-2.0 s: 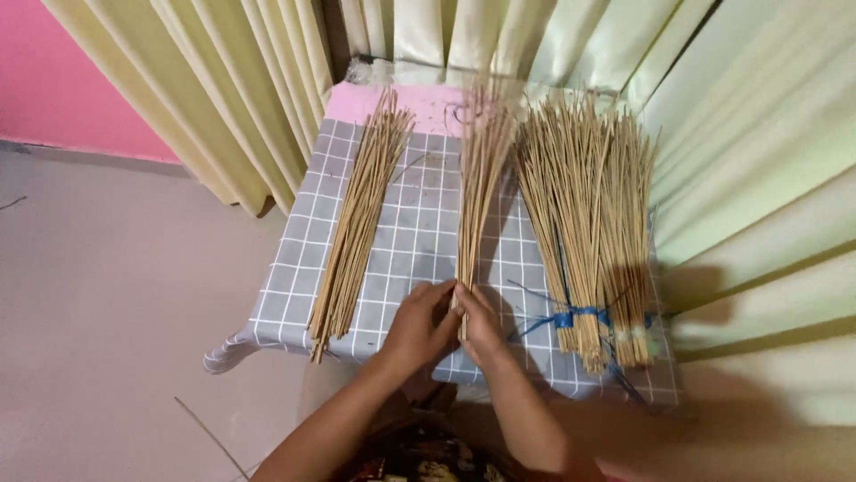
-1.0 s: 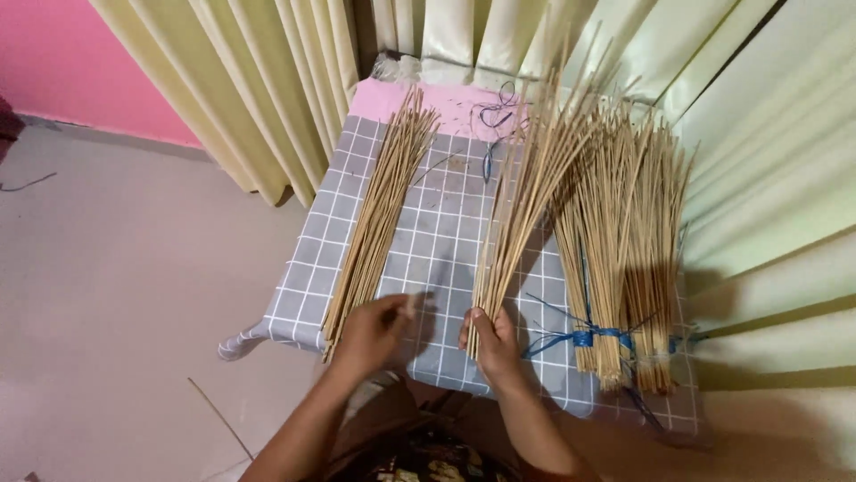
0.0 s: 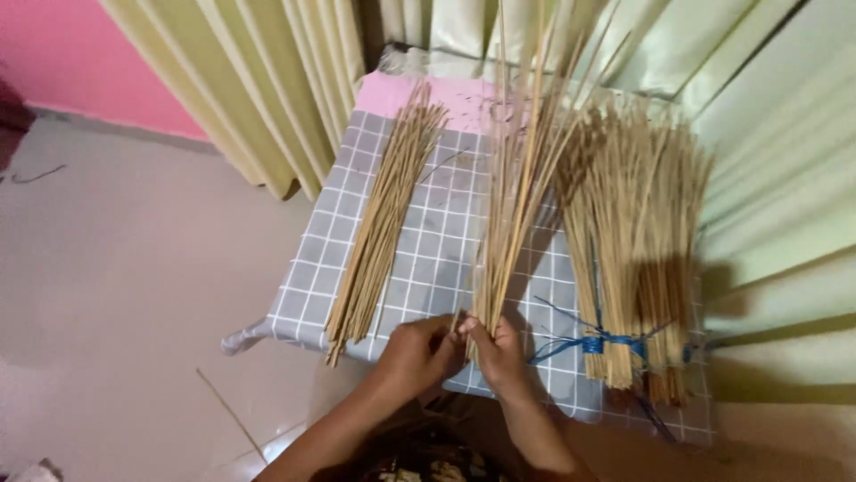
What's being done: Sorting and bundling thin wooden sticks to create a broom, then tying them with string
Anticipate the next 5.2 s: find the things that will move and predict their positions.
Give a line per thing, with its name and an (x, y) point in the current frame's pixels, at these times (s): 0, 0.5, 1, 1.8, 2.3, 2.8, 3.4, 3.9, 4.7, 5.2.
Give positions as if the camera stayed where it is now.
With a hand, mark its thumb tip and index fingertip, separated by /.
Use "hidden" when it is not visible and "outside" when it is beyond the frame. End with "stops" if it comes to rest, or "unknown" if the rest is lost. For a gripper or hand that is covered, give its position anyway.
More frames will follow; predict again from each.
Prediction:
handful of thin wooden sticks: (508, 214) (535, 223) (530, 222) (529, 228) (513, 223) (535, 228) (529, 223) (522, 226) (527, 224) (519, 221)
left hand: (448, 339)/(455, 323) (345, 301)/(344, 297) (426, 322)/(420, 316) (370, 311)/(372, 303) (435, 342)/(434, 325) (394, 312)/(398, 310) (384, 309)/(380, 306) (395, 321)/(400, 316) (384, 284)/(351, 252) (389, 287)/(362, 251)

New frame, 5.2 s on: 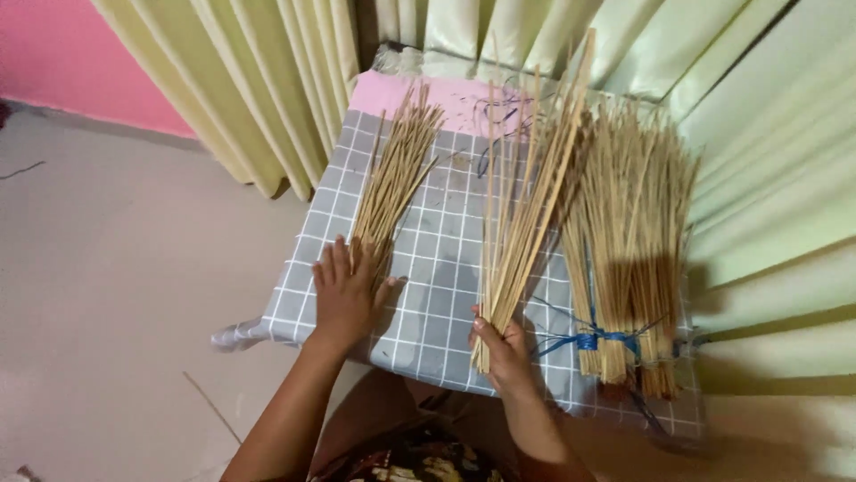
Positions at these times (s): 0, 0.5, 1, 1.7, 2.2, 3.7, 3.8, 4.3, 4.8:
handful of thin wooden sticks: (527, 221) (524, 221) (520, 219) (542, 228) (555, 224) (556, 218) (554, 222) (538, 228) (544, 222)
loose pile of thin wooden sticks: (379, 221) (387, 218) (387, 218) (387, 218) (396, 216) (384, 218) stops
left hand: (396, 280)/(370, 243) (450, 312)/(441, 287) (457, 337)/(461, 329) (373, 305)/(368, 302) (410, 260)/(362, 230) (382, 265)/(370, 242) (383, 264)/(371, 242) (470, 350)/(474, 329) (372, 319)/(376, 304)

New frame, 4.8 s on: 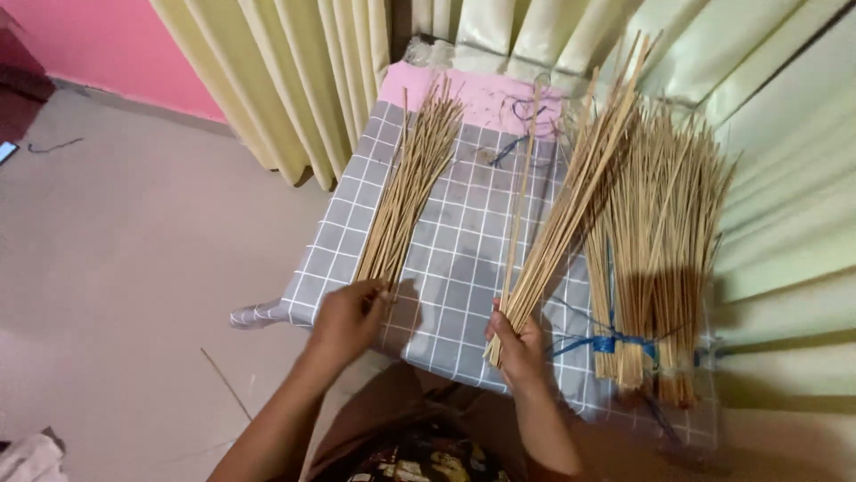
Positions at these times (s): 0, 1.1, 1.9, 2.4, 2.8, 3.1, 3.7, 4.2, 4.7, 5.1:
left hand: (386, 305)/(390, 291) (427, 307)/(435, 307) (350, 293)/(343, 285) (375, 287)/(371, 283) (474, 341)/(479, 321) (387, 294)/(382, 291) (409, 254)/(360, 223) (455, 278)/(412, 251) (448, 328)/(448, 329) (349, 286)/(346, 285)
right hand: (494, 314)/(494, 303) (493, 308)/(488, 306) (496, 312)/(492, 308) (493, 316)/(485, 311) (487, 314)/(480, 302) (503, 306)/(495, 303) (497, 304)/(485, 300) stops

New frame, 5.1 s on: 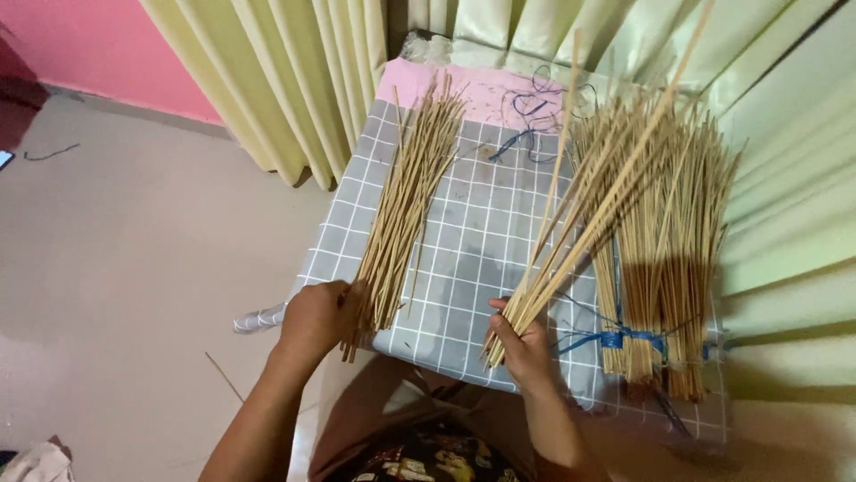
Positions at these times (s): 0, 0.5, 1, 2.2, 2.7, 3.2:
handful of thin wooden sticks: (578, 221) (565, 212) (587, 219) (567, 222) (565, 221) (550, 230)
left hand: (353, 296)/(350, 295) (487, 349)/(483, 344) (358, 302)/(354, 298) (418, 275)/(365, 241) (410, 278)/(367, 240) (503, 350)/(496, 345)
right hand: (494, 317)/(490, 303) (487, 323)/(488, 304) (523, 308)/(516, 302) (510, 305)/(506, 300) (509, 307)/(505, 301) (501, 313)/(492, 306)

